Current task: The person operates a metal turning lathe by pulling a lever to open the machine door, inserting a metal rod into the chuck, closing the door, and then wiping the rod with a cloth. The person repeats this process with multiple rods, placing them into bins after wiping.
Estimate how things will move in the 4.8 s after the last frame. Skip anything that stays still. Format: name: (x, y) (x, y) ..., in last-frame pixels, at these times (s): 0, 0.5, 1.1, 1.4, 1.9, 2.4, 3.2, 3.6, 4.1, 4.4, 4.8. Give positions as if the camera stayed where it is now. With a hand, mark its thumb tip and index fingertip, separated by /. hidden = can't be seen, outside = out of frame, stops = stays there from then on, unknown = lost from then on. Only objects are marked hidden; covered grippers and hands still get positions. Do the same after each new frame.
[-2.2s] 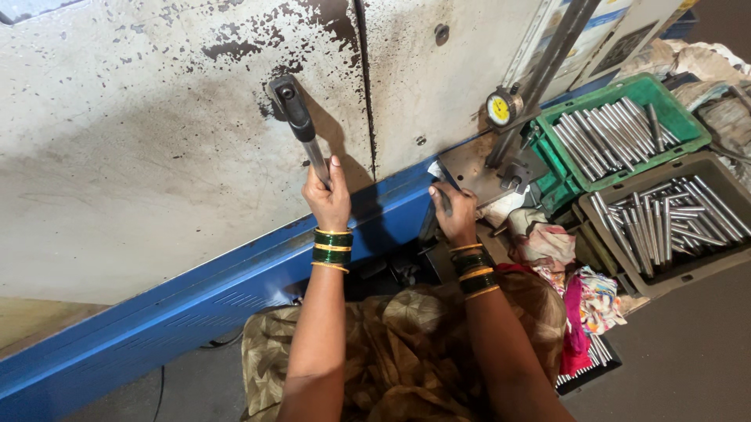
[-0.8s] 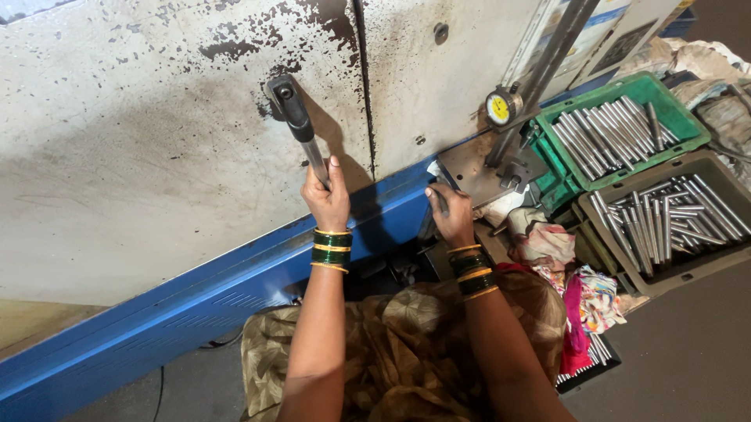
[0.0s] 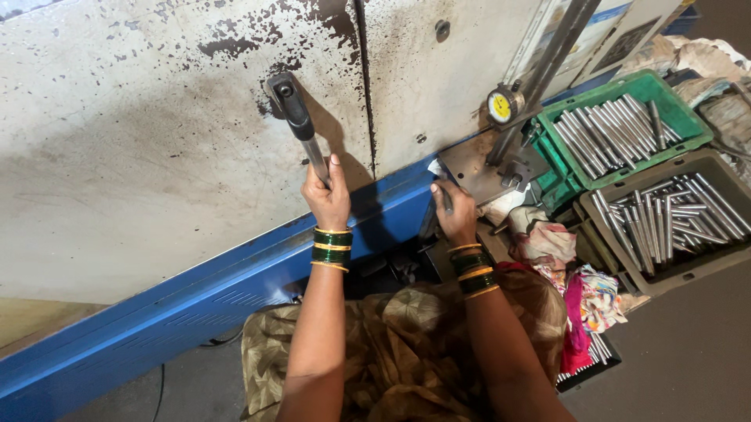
white sliding lathe door with handle: (211, 127) (211, 127) (211, 127) (211, 128) (160, 153) (50, 201) outside outside outside outside outside
steel rod: (446, 197) (449, 198) (440, 206) (434, 220) (437, 223) (430, 231) (330, 204) (252, 93) (263, 64) (276, 82) (247, 56)
steel rod: hidden hidden hidden hidden hidden hidden (172, 52) (172, 52) (214, 58) (258, 62) (228, 88)
left hand: (334, 157)/(335, 168) (334, 157)/(335, 170) (337, 157)/(336, 177) (340, 158)/(341, 175) (302, 175)/(305, 187) (215, 215)/(225, 224) (99, 285)/(114, 292) (107, 289)/(115, 294) (112, 291)/(118, 292) (113, 291)/(119, 293) (107, 294)/(120, 299)
right hand: (434, 185)/(437, 180) (437, 185)/(439, 181) (426, 195)/(430, 189) (418, 209)/(421, 203) (420, 217)/(422, 207) (413, 230)/(413, 220) (314, 191)/(318, 206) (222, 86)/(232, 93) (246, 42)/(252, 59) (252, 53)/(263, 72) (227, 47)/(246, 83)

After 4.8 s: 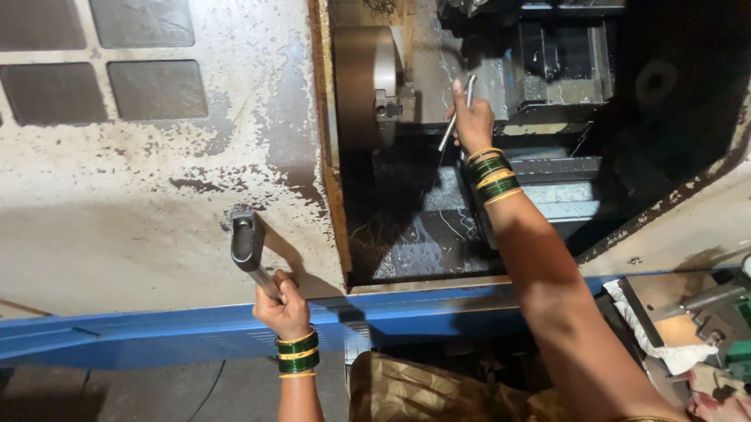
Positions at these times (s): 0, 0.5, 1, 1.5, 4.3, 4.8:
white sliding lathe door with handle: (156, 223) (162, 216) (161, 219) (162, 217) (427, 197) (451, 194)
steel rod: (468, 96) (443, 92) (434, 90) (431, 94) hidden hidden
steel rod: (452, 127) (453, 116) (449, 129) (438, 127) hidden (715, 327)
left hand: (279, 272)/(285, 279) (282, 272)/(286, 275) (280, 274)/(286, 278) (277, 274)/(282, 278) (519, 255)/(508, 266) (540, 331)/(521, 295)
right hand: (457, 83)/(451, 118) (455, 75)/(444, 97) (435, 105)/(448, 89) (424, 129)/(449, 91) outside (642, 289)/(647, 275)

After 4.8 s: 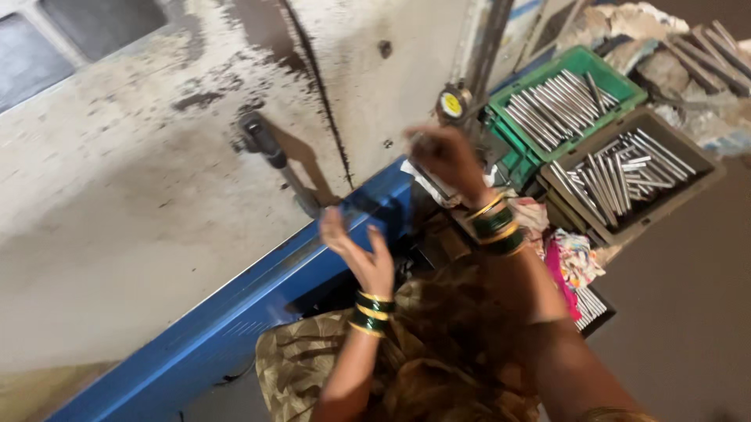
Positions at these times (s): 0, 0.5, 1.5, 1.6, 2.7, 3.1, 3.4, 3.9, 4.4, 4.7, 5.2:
steel rod: (422, 147) (411, 219) (401, 224) (400, 219) (390, 207) (400, 227) (406, 212) (389, 210) (365, 236) stops
beige and pink wiping cloth: (528, 219) (528, 219) (490, 193) (458, 208) (421, 206) (409, 206) (415, 207) (396, 211) (383, 243) (378, 244) (493, 197)
left hand: (373, 227)/(340, 209) (420, 249)/(427, 253) (411, 249)/(419, 252) (410, 247)/(416, 252) (397, 235)/(395, 228) (421, 248)/(412, 240) (427, 252)/(390, 219) (409, 254)/(393, 232) (356, 233)/(364, 225) (339, 238)/(353, 234) (328, 241)/(339, 236)
right hand: (407, 151)/(405, 139) (422, 196)/(422, 201) (510, 167)/(493, 177) (487, 176)/(473, 177) (429, 187)/(414, 186) (401, 207)/(396, 203) (407, 205)/(401, 201) (380, 216)/(378, 194) (379, 253)/(366, 216) (377, 260)/(360, 218) (478, 208)/(485, 173)

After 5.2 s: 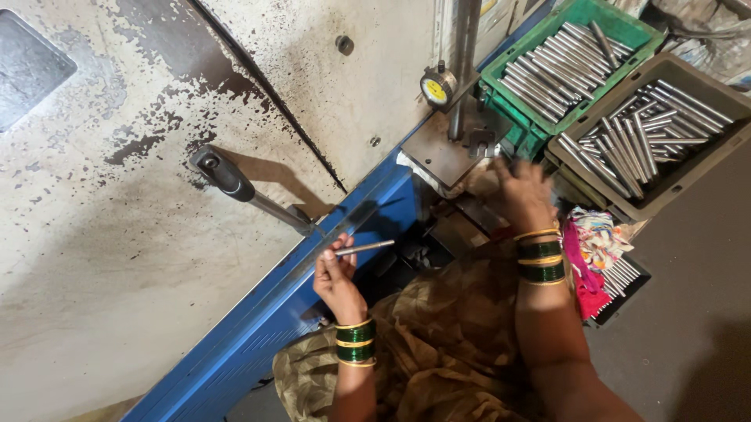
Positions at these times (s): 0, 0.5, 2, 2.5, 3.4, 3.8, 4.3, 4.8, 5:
steel rod: (363, 247) (413, 200) (457, 148) (458, 146) (455, 137) (457, 132) (456, 148) (506, 128) (506, 134)
beige and pink wiping cloth: (499, 188) (533, 197) stops
left hand: (326, 251)/(338, 244) (416, 193)/(415, 182) (454, 147)/(450, 137) (451, 136)/(449, 124) (451, 123)/(446, 114) (453, 122)/(447, 114) (452, 137)/(445, 129) (448, 193)/(449, 185) (443, 213)/(446, 204)
right hand: (484, 199)/(488, 161) (423, 214)/(418, 194) (453, 155)/(453, 140) (452, 141)/(452, 129) (450, 131)/(452, 132) (452, 130)/(454, 133) (447, 148)/(452, 130) (497, 136)/(508, 135) (491, 143)/(510, 140)

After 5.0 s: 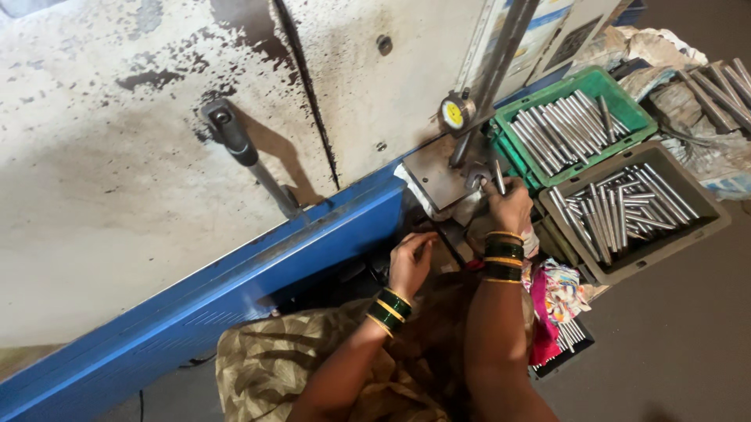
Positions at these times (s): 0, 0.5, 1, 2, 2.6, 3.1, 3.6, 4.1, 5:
steel rod: (500, 178) (501, 177) (376, 224) (362, 253) (364, 251) (365, 253) (493, 174) (487, 177) (452, 203)
flat slotted metal gauge: (483, 199) (486, 196) (358, 255) (357, 255) (353, 253) (356, 253) (412, 224) (447, 192) (450, 195)
flat slotted metal gauge: (478, 176) (478, 176) (478, 176) (478, 176) (478, 176) (478, 176) (488, 181) (496, 185) (430, 229)
left hand: (429, 240)/(434, 232) (406, 249)/(408, 239) (349, 241)/(360, 243) (347, 236)/(358, 243) (343, 240)/(353, 240) (347, 237)/(357, 244) (409, 220)/(413, 214) (445, 196)/(445, 185) (411, 227)/(422, 224)
right hand: (485, 183)/(503, 185) (473, 191)/(489, 182) (371, 250)/(371, 235) (363, 267)/(368, 252) (370, 257)/(363, 244) (365, 267)/(371, 253) (476, 180)/(485, 179) (480, 179)/(498, 180) (441, 226)/(441, 218)

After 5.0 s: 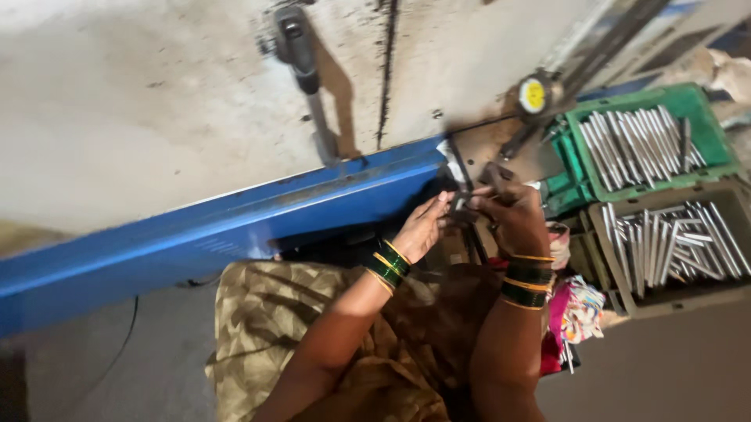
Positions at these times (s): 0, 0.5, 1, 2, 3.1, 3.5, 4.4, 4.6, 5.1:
steel rod: (495, 182) (403, 197) (400, 201) (395, 206) (401, 212) (398, 214) (499, 171) (574, 173) (555, 175)
flat slotted metal gauge: (462, 204) (393, 204) (392, 199) (391, 200) (400, 201) (396, 202) (484, 184) (541, 174) (534, 173)
left hand: (442, 198)/(453, 198) (385, 191)/(393, 192) (388, 194)/(395, 191) (385, 188)/(395, 195) (392, 190)/(404, 197) (387, 186)/(395, 194) (448, 196)/(453, 184) (475, 207)/(477, 192) (495, 202)/(493, 177)
right hand: (477, 202)/(478, 195) (409, 210)/(401, 189) (406, 210)/(404, 196) (409, 209)/(402, 200) (394, 229)/(397, 215) (394, 227)/(406, 217) (497, 182)/(493, 180) (553, 173)/(549, 177) (547, 179)/(553, 179)

